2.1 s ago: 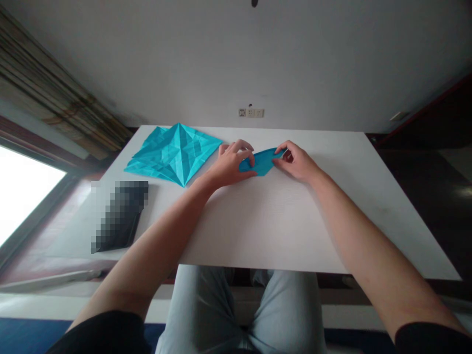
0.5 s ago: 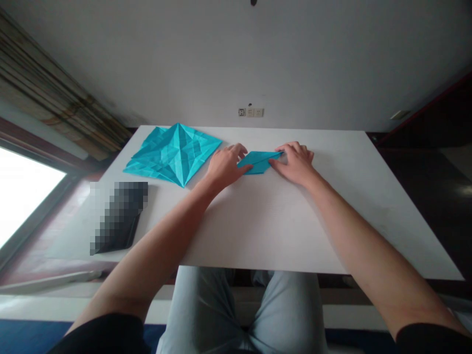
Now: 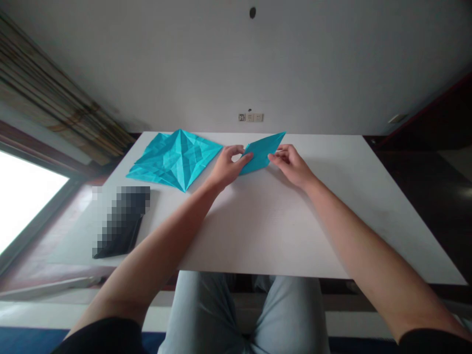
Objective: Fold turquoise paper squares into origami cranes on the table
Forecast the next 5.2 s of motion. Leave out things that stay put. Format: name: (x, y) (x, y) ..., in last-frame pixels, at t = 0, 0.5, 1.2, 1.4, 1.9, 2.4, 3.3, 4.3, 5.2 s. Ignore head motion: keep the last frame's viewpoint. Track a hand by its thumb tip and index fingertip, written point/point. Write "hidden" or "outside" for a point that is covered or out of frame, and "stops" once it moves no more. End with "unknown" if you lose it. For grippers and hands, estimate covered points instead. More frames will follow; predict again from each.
turquoise origami crane: (260, 153) (266, 150) (266, 150) (261, 148) (256, 148) (257, 170) (258, 175) (259, 167) (256, 167)
left hand: (253, 154)/(246, 157) (257, 149)/(247, 147) (261, 153)/(265, 161) (266, 154)/(259, 160) (260, 151)/(255, 150) (254, 172)/(255, 162) (250, 182)/(250, 177) (253, 174)/(262, 158) (252, 174)/(256, 147)
right hand: (267, 157)/(273, 150) (266, 159)/(267, 161) (264, 165)/(267, 161) (258, 172)/(257, 162) (271, 156)/(275, 137) (261, 169)/(261, 166) (263, 189)/(267, 176) (264, 163)/(268, 158) (265, 169)/(258, 159)

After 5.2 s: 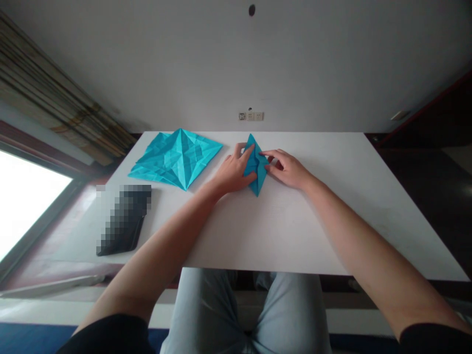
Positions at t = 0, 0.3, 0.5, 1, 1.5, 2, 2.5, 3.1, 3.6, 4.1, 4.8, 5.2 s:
turquoise origami crane: (256, 165) (256, 164) (256, 164) (255, 165) (254, 165) (254, 166) (256, 168) (258, 171) (258, 170) (259, 168) (257, 158) (263, 157)
left hand: (252, 172)/(256, 146) (257, 166)/(253, 142) (243, 153)/(248, 150) (248, 152)/(247, 154) (247, 151)/(250, 156) (248, 154)/(251, 147) (252, 165)/(257, 154) (252, 167)/(250, 157) (251, 169)/(249, 153) (251, 166)/(247, 164) (254, 152)/(247, 144) (253, 153)/(257, 145)
right hand: (265, 167)/(258, 157) (264, 170)/(257, 163) (264, 171)/(257, 165) (264, 171)/(250, 171) (263, 174)/(245, 169) (261, 175)/(246, 166) (262, 173)/(254, 153) (262, 171)/(262, 159) (263, 171)/(265, 155) (262, 166)/(267, 165) (265, 157)/(269, 146) (270, 154)/(267, 147)

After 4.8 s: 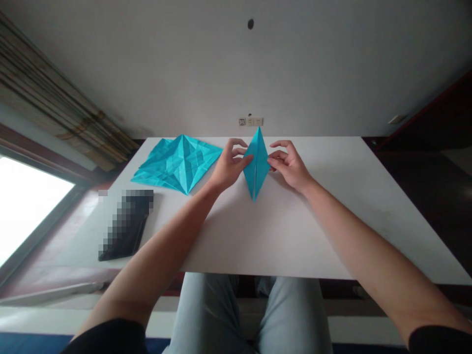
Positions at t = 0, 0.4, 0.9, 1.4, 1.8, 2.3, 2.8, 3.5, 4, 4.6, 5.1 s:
turquoise origami crane: (257, 162) (263, 161) (264, 148) (263, 153) (264, 153) (260, 156) (258, 154) (262, 158) (264, 159) (266, 161) (264, 157)
left hand: (255, 156)/(247, 149) (253, 158)/(257, 149) (256, 150)/(245, 151) (257, 156)/(248, 150) (262, 154)/(253, 157) (262, 157)/(257, 156) (263, 161)/(255, 154) (266, 164)/(261, 158) (264, 161)/(256, 158) (263, 162)/(255, 154) (261, 160)/(254, 162)
right hand: (265, 160)/(269, 151) (270, 158)/(267, 151) (271, 152)/(277, 160) (264, 159)/(271, 160) (264, 160)/(273, 162) (266, 160)/(276, 153) (271, 154)/(275, 152) (264, 159)/(269, 159) (264, 162)/(272, 158) (264, 162)/(271, 160) (265, 158)/(275, 162)

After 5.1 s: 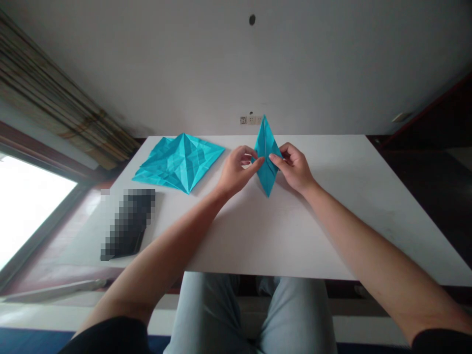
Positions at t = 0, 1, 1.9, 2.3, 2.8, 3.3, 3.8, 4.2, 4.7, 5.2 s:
turquoise origami crane: (266, 155) (270, 151) (269, 144) (264, 148) (263, 181) stops
left hand: (263, 159)/(256, 161) (261, 160)/(261, 156) (270, 169)/(266, 157) (260, 150)/(254, 149) (259, 177)/(256, 173) (254, 174)/(258, 176) (258, 190)/(255, 181) (257, 181)/(256, 182) stops
right hand: (268, 156)/(277, 161) (269, 155)/(272, 157) (273, 148)/(271, 161) (277, 149)/(281, 144) (264, 168)/(267, 166) (265, 174)/(264, 176) (261, 191)/(262, 180) (263, 183)/(261, 181) (262, 180)/(261, 178) (262, 179)/(261, 176)

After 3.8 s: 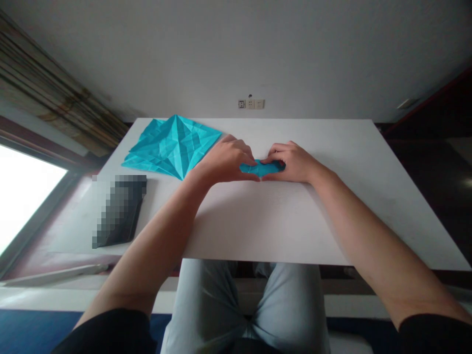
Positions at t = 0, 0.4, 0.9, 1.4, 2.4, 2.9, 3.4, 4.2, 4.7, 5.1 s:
turquoise origami crane: (260, 168) (259, 166) (260, 166) (261, 165) (261, 163) (257, 162) (268, 134) (265, 142) (267, 138) (262, 147)
left hand: (257, 177)/(254, 168) (256, 168)/(255, 169) (253, 166)/(256, 166) (254, 166)/(257, 167) (254, 167)/(250, 159) (253, 165)/(252, 158) (268, 142)/(253, 144) (265, 141)/(255, 138) (262, 134)/(262, 137) (265, 144)/(259, 135)
right hand: (260, 179)/(261, 167) (262, 171)/(260, 168) (261, 167)/(260, 165) (261, 166)/(260, 163) (259, 167)/(263, 154) (261, 165)/(274, 137) (263, 143)/(267, 145) (269, 142)/(271, 136) (265, 143)/(267, 140) (262, 146)/(264, 140)

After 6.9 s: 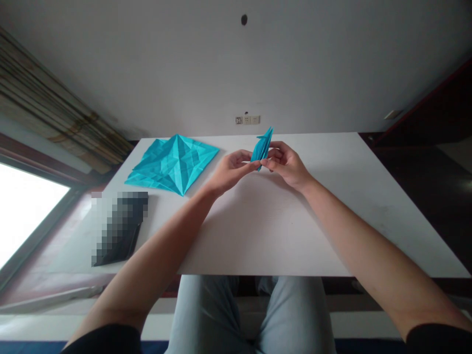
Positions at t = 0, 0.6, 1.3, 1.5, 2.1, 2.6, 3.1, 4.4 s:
turquoise origami crane: (261, 149) (264, 150) (261, 148) (261, 147) (261, 151) (255, 150) (258, 148) (259, 160)
left hand: (263, 163)/(257, 161) (261, 159)/(257, 163) (262, 163)/(249, 149) (260, 161)/(248, 145) (262, 160)/(252, 158) (264, 159)/(260, 159) (257, 156)/(254, 159) (264, 162)/(257, 163)

